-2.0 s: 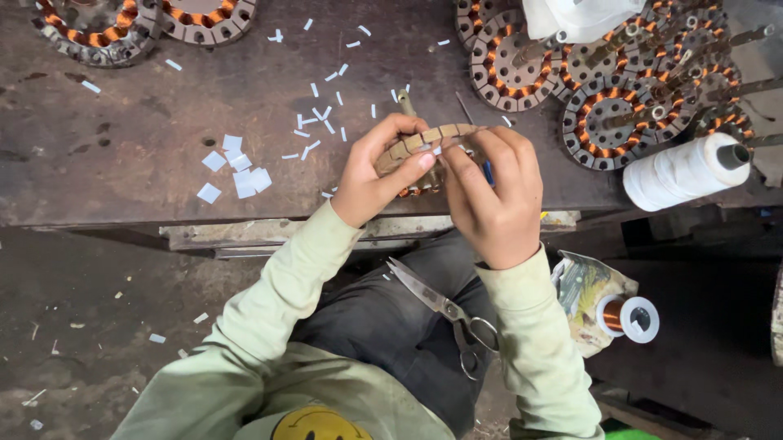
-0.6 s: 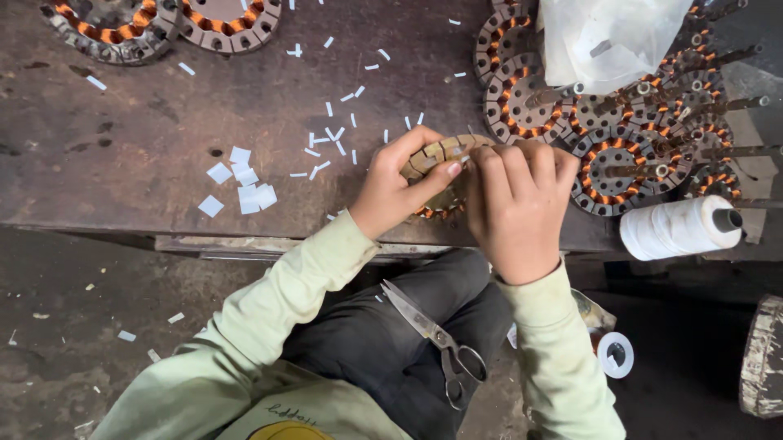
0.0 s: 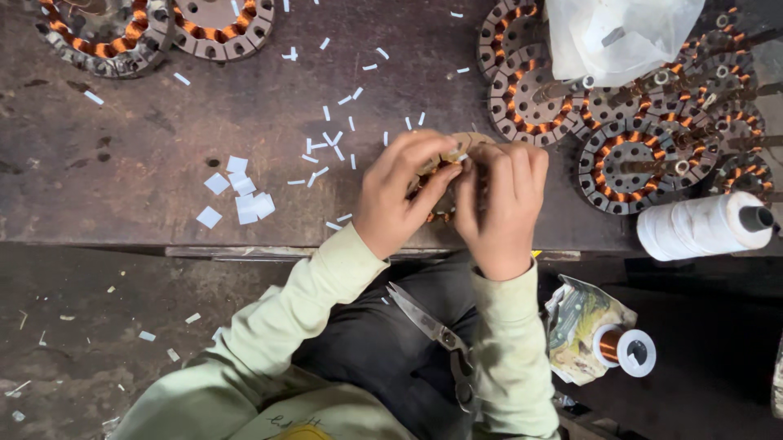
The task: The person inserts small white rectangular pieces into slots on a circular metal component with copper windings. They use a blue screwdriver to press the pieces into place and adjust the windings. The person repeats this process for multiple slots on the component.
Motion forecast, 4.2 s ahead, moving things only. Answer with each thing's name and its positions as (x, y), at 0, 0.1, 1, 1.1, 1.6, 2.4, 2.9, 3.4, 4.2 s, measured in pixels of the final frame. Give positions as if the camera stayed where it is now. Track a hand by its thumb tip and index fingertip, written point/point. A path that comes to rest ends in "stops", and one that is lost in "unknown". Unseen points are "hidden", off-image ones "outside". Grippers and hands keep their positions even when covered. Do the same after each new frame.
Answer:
round metal stator with copper windings and shaft: (448, 175) (451, 174) (455, 173) (456, 172) (454, 171) (452, 176) (485, 206) (457, 210) (460, 209)
small white paper piece: (462, 158) (465, 156) (471, 154) (472, 154) (500, 165) (545, 182) (523, 188) (522, 184) (516, 166)
left hand: (454, 170)/(444, 141) (454, 173)/(451, 151) (453, 170)/(455, 147) (453, 170)/(458, 147) (451, 170)/(456, 152) (447, 171)/(429, 135) (483, 267)/(488, 216) (467, 218)/(475, 160) (465, 224)/(468, 196)
right hand: (470, 169)/(478, 153) (475, 172)/(480, 151) (477, 160)/(485, 151) (479, 162)/(486, 145) (472, 165)/(476, 141) (550, 187)/(564, 191) (527, 194)/(527, 179) (533, 180)/(532, 171) (529, 162)/(517, 161)

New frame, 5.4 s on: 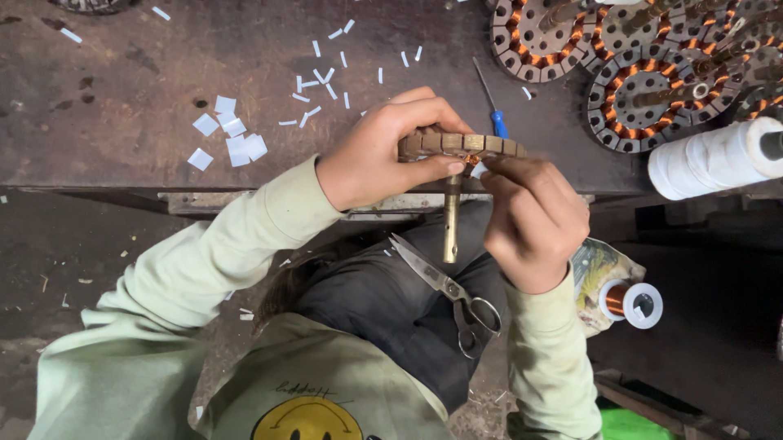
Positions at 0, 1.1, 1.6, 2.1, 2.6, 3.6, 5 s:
round metal stator with copper windings and shaft: (458, 152) (472, 155) (467, 165) (453, 208) (450, 203) (436, 140) (435, 139)
blue-handled screwdriver: (493, 108) (493, 108) (493, 108) (493, 108) (493, 108) (592, 128) (548, 137)
small white paper piece: (478, 171) (486, 165) (478, 174) (463, 197) hidden hidden hidden
left hand: (458, 170)/(462, 140) (468, 173)/(482, 138) (472, 189)/(474, 147) (442, 218)/(460, 179) (426, 217)/(447, 185) (433, 154)/(444, 111) (429, 147)/(440, 110)
right hand: (495, 184)/(493, 178) (498, 189)/(487, 159) (500, 181)/(522, 161) (443, 220)/(481, 191) (416, 225)/(472, 184) (606, 149)/(613, 156) (610, 149)/(606, 137)

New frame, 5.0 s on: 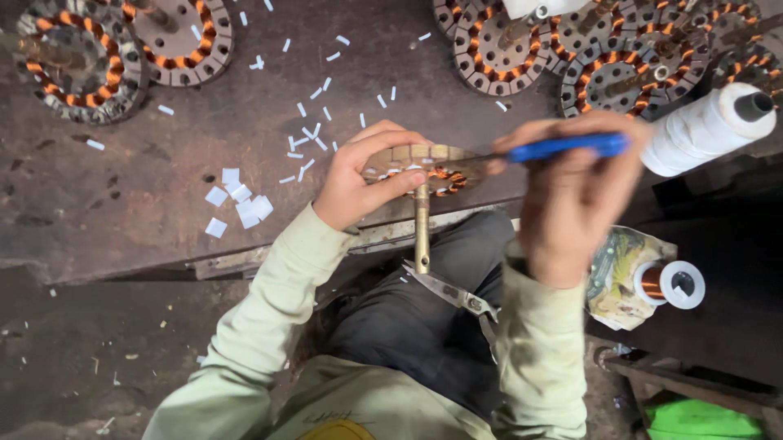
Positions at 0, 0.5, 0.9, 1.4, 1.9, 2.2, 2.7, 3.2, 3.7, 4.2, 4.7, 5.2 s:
round metal stator with copper windings and shaft: (423, 170) (426, 167) (438, 145) (424, 126) (423, 141) (407, 152) (401, 154) (395, 154) (402, 153) (403, 160) (395, 174) (389, 193)
blue-handled screwdriver: (520, 153) (485, 148) (439, 112) stops
small white paper piece: (215, 227) (215, 227) (215, 227) (215, 227) (424, 157) (442, 154) (411, 159) (398, 150) (400, 154) (402, 158) (391, 174) (393, 199)
left hand: (420, 179)/(423, 144) (431, 177)/(429, 140) (448, 158)/(442, 117) (436, 135)/(434, 107) (419, 145)/(419, 107) (410, 163)/(410, 127) (404, 170)/(403, 136) (404, 173)/(400, 140) (409, 169)/(407, 139) (413, 181)/(408, 141) (405, 195)/(394, 155) (402, 218)/(379, 170)
right hand: (578, 154)/(575, 142) (478, 155)/(486, 143) (368, 214)/(371, 189) (232, 197)/(218, 180) (445, 163)/(449, 146) (465, 162)/(472, 152) (440, 180)/(428, 165) (426, 179)/(412, 155) (424, 194)/(406, 161) (442, 184)/(423, 166) (411, 186)/(421, 170) (396, 214)/(432, 167)

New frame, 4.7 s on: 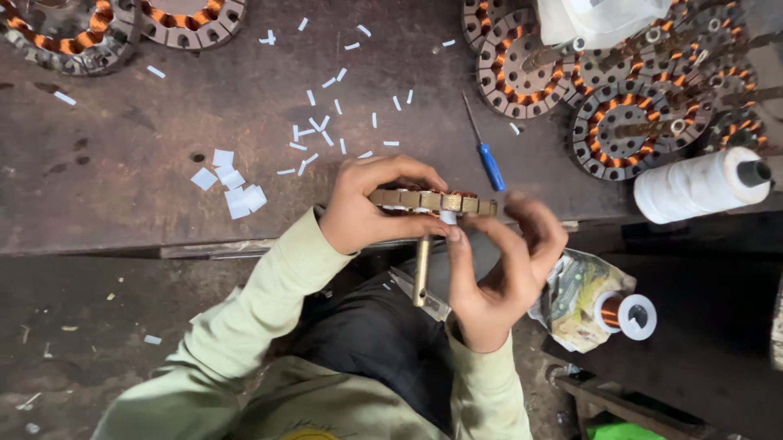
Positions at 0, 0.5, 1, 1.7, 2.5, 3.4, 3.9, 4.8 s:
round metal stator with copper windings and shaft: (432, 204) (425, 227) (431, 239) (410, 183) (410, 177) (407, 176) (408, 177) (400, 175)
blue-handled screwdriver: (482, 144) (482, 144) (482, 144) (482, 144) (534, 190) (536, 175) (534, 169) (509, 147)
small white paper piece: (448, 218) (437, 239) (441, 231) hidden hidden hidden hidden hidden
left hand: (439, 229)/(435, 184) (434, 255)/(423, 202) (427, 277)/(429, 222) (409, 192)/(402, 159) (410, 180)/(402, 151) (401, 177)/(396, 151) (400, 180)/(394, 153) (387, 178)/(380, 158)
right hand: (454, 224)/(472, 211) (432, 252)/(473, 204) (433, 261)/(476, 231) (489, 168)/(508, 162) (600, 182)/(593, 177) (603, 164)/(590, 168) (594, 145)/(580, 149) (514, 153)/(535, 148)

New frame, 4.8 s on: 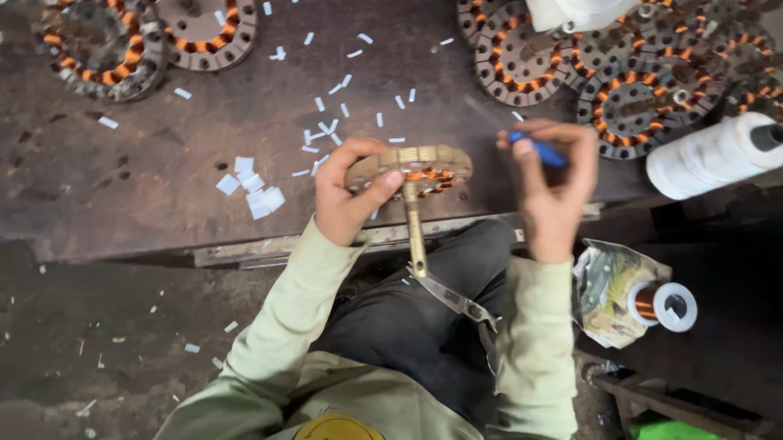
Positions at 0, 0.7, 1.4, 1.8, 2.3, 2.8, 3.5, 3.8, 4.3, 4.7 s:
round metal stator with copper windings and shaft: (410, 172) (430, 164) (404, 163) (402, 162) (401, 159) (401, 154) (409, 168) (414, 177) (422, 178) (427, 177)
blue-handled screwdriver: (514, 136) (496, 128) stops
small white paper piece: (228, 185) (228, 185) (306, 185) (366, 186) (442, 166) (440, 166) (437, 178) (442, 190) (445, 186) (446, 183)
left hand: (397, 176)/(389, 158) (410, 174)/(397, 150) (392, 165)/(385, 146) (378, 169)/(376, 144) (402, 176)/(408, 142) (401, 167)/(401, 150) (416, 183)/(413, 158) (419, 192)/(418, 161) (430, 197)/(425, 165) (435, 196)/(433, 165)
right hand: (520, 141)/(541, 134) (252, 211)/(230, 188) (216, 198)/(195, 160) (381, 198)/(382, 177) (448, 174)/(454, 162) (450, 173)/(461, 164) (454, 199)/(451, 185) (459, 198)/(463, 200) (465, 208)/(460, 196) (456, 222)/(447, 190)

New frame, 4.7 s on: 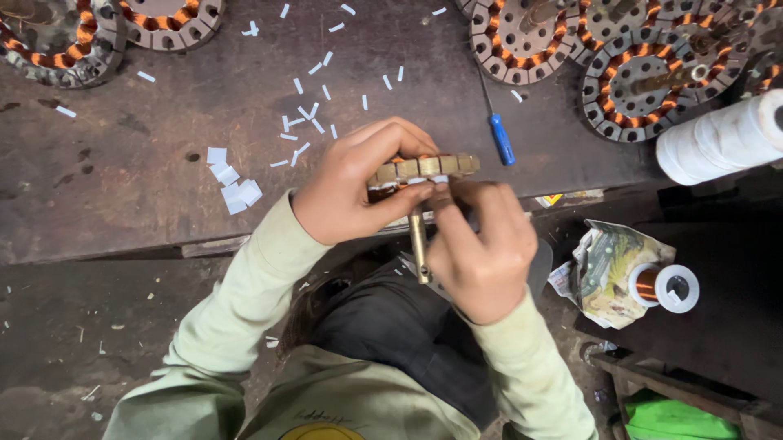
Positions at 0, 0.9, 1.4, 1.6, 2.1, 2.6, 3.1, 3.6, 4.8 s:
round metal stator with copper windings and shaft: (420, 172) (397, 215) (401, 224) (402, 225) (403, 229) (388, 199) (380, 180) (375, 148) (384, 158)
small white paper piece: (439, 178) (415, 231) (417, 228) (418, 226) (420, 223) hidden hidden hidden hidden
small white paper piece: hidden (218, 154) (218, 154) (218, 154) (218, 154) (218, 154) (218, 154) hidden (394, 100)
left hand: (428, 192)/(426, 160) (413, 236)/(405, 194) (416, 250)/(409, 208) (412, 255)/(409, 210) (409, 255)/(412, 213) (395, 218)/(392, 180) (379, 196)/(380, 165) (272, 122)/(256, 90) (388, 96)/(390, 50)
right hand: (450, 218)/(440, 187) (405, 244)/(433, 190) (411, 263)/(439, 204) (414, 265)/(441, 208) (417, 263)/(443, 213) (371, 251)/(423, 176) (356, 233)/(407, 166) (361, 157)/(414, 109) (364, 155)/(416, 83)

